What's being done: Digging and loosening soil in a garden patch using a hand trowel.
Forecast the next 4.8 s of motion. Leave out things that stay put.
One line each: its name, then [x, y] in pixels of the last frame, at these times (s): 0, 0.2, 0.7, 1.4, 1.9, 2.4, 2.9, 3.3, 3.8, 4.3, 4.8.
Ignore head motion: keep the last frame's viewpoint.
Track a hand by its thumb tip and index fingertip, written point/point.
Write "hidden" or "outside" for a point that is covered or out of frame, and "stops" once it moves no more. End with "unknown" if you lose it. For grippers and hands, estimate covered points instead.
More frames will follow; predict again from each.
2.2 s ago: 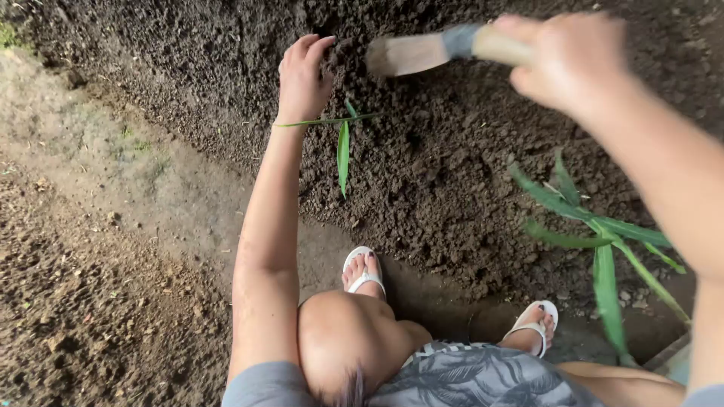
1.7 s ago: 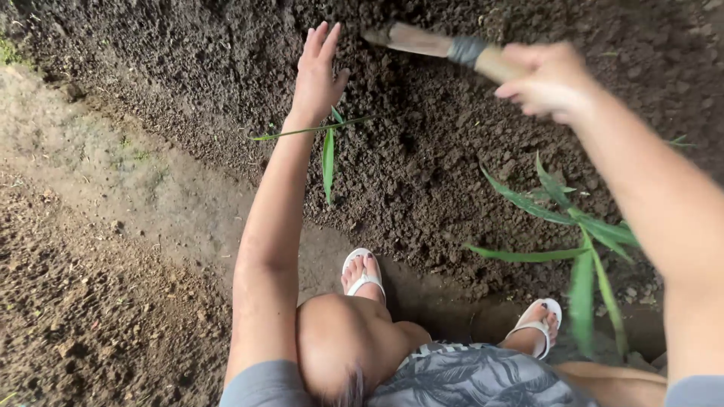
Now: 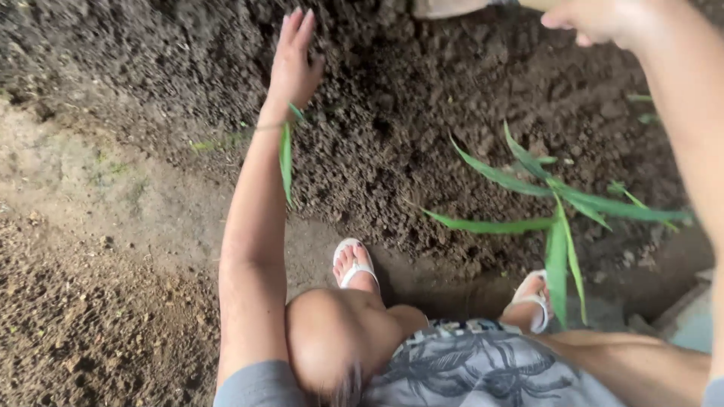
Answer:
wooden-handled trowel blade: [481, 3] [489, 1] [584, 36] [564, 20] [513, 36] [559, 26] [582, 23] [610, 23] [584, 24] [613, 43] outside
left hand: [318, 61]/[309, 14] [322, 58]/[312, 9] [293, 140]/[295, 116] [377, 97]/[365, 61] [390, 71]/[388, 21] [388, 62]/[395, 10] [395, 67]/[403, 17] [401, 70]/[412, 21] [415, 67]/[422, 13] [453, 73]/[473, 16] [468, 93]/[501, 38]
right hand: [545, 23]/[557, 24] [563, 24]/[574, 19] [646, 69]/[649, 29] [613, 64]/[631, 22] [554, 83]/[561, 35] [599, 66]/[611, 36] [612, 75]/[638, 36] [629, 64]/[659, 34] [627, 72]/[663, 35] [661, 93]/[706, 69] outside

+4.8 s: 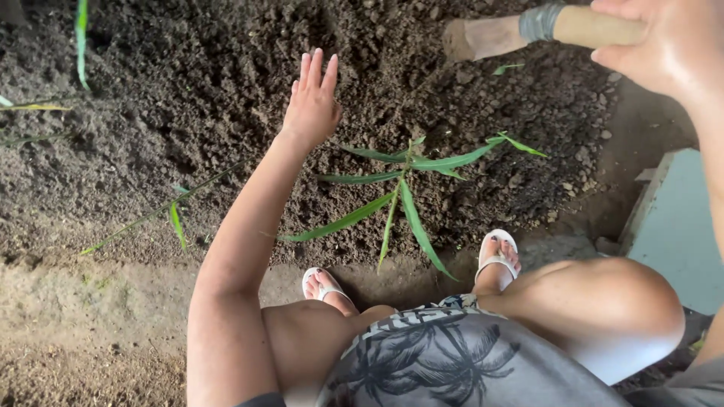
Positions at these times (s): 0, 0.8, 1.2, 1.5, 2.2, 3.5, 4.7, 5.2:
wooden-handled trowel blade: [541, 25] [555, 56] outside [626, 118] [620, 131] [643, 178] [676, 132] [636, 147]
left hand: [335, 106]/[333, 54] [350, 101]/[350, 46] [405, 77]/[435, 16] [563, 47]/[572, 2] [535, 47]/outside [567, 97]/[618, 55] [600, 117]/[650, 82] [569, 101]/[611, 59]
right hand: [591, 54]/[603, 8] [614, 95]/[618, 59] outside [636, 164]/[649, 152] [619, 178]/[628, 177] [665, 227]/[665, 223] [688, 181]/[684, 173] [633, 195]/[633, 187]

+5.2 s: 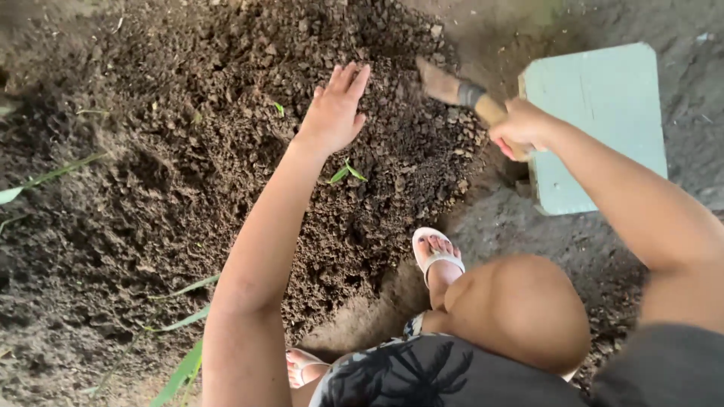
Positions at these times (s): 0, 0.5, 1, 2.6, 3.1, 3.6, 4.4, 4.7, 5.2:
wooden-handled trowel blade: [471, 96] [433, 89] [481, 137] [374, 45] [334, 30] [260, 45] [161, 128] [137, 161] [133, 169]
left hand: [361, 114]/[366, 62] [344, 127]/[348, 76] [351, 124]/[353, 76] [242, 109]/[227, 94] unknown
right hand: [493, 142]/[494, 131] [452, 126]/[453, 119] [499, 177]/[503, 168] [418, 70]/[425, 65] [356, 58]/[355, 43] [312, 56]/[303, 34] [206, 125]/[191, 102] [171, 180]/[160, 160] [139, 174]/[136, 160]

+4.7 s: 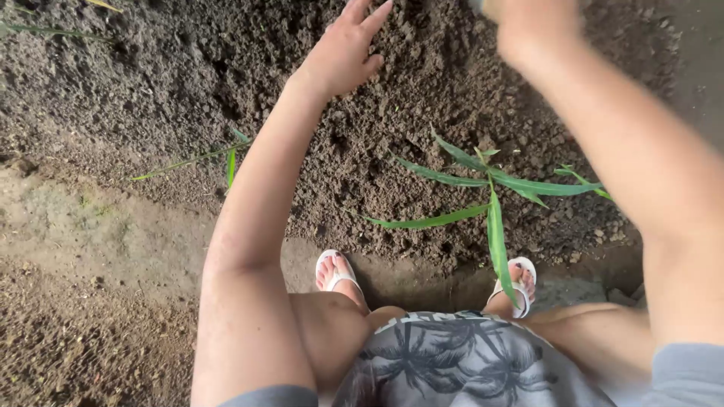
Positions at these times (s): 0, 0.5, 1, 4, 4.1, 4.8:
wooden-handled trowel blade: [482, 6] [472, 8] [474, 1] hidden [137, 122] [130, 163]
left hand: [379, 59]/[389, 1] [386, 49]/outside [392, 36]/outside unknown
right hand: [487, 54]/[490, 27] [480, 20]/[477, 3] [481, 26]/[481, 15] unknown

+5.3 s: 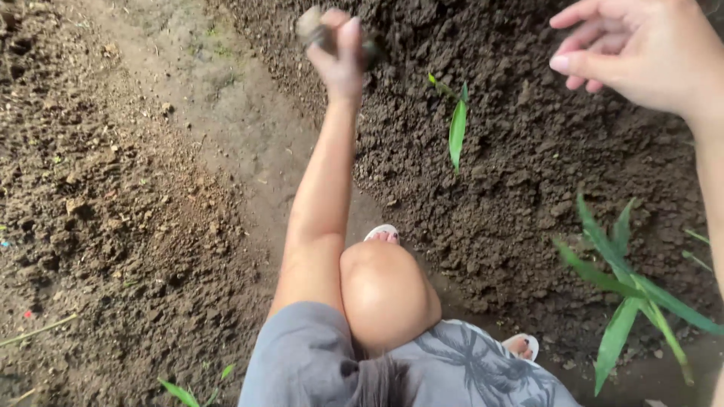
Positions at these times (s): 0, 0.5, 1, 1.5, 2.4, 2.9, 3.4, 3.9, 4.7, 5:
wooden-handled trowel blade: [345, 43] [350, 48] [354, 51] [386, 49] outside hidden hidden hidden hidden hidden
left hand: [346, 19]/[344, 30] [338, 25]/[341, 39] [378, 37]/[373, 50] [431, 47]/[410, 48] unknown
right hand: [560, 55]/[557, 24] [566, 71]/[561, 40] [481, 57]/[481, 37] [485, 78]/[479, 14] outside unknown

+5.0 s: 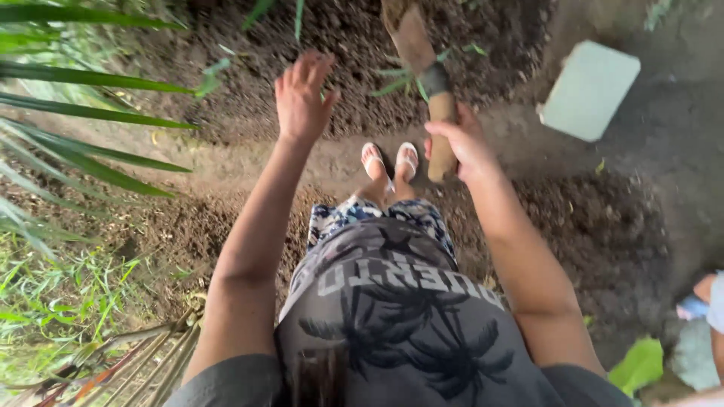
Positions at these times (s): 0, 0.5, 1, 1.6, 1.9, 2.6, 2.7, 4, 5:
wooden-handled trowel blade: [433, 81] [473, 81] [439, 92] [359, 123] [365, 99] [325, 67] [322, 58] [274, 77] [292, 98]
left hand: [336, 93]/[330, 60] [362, 89]/[351, 46] [328, 82]/[322, 24] [254, 89]/[253, 44] [286, 85]/[287, 41] [295, 71]/[291, 43] [295, 66]/[289, 38] [260, 78]/[265, 59] [258, 80]/[263, 61]
right hand: [429, 128]/[437, 111] [472, 123]/[472, 113] [431, 134]/[436, 126] [341, 156]/[351, 149] [352, 132]/[361, 124] [339, 83]/[339, 79] [335, 76]/[336, 72] [287, 89]/[286, 82] [306, 115]/[301, 100]

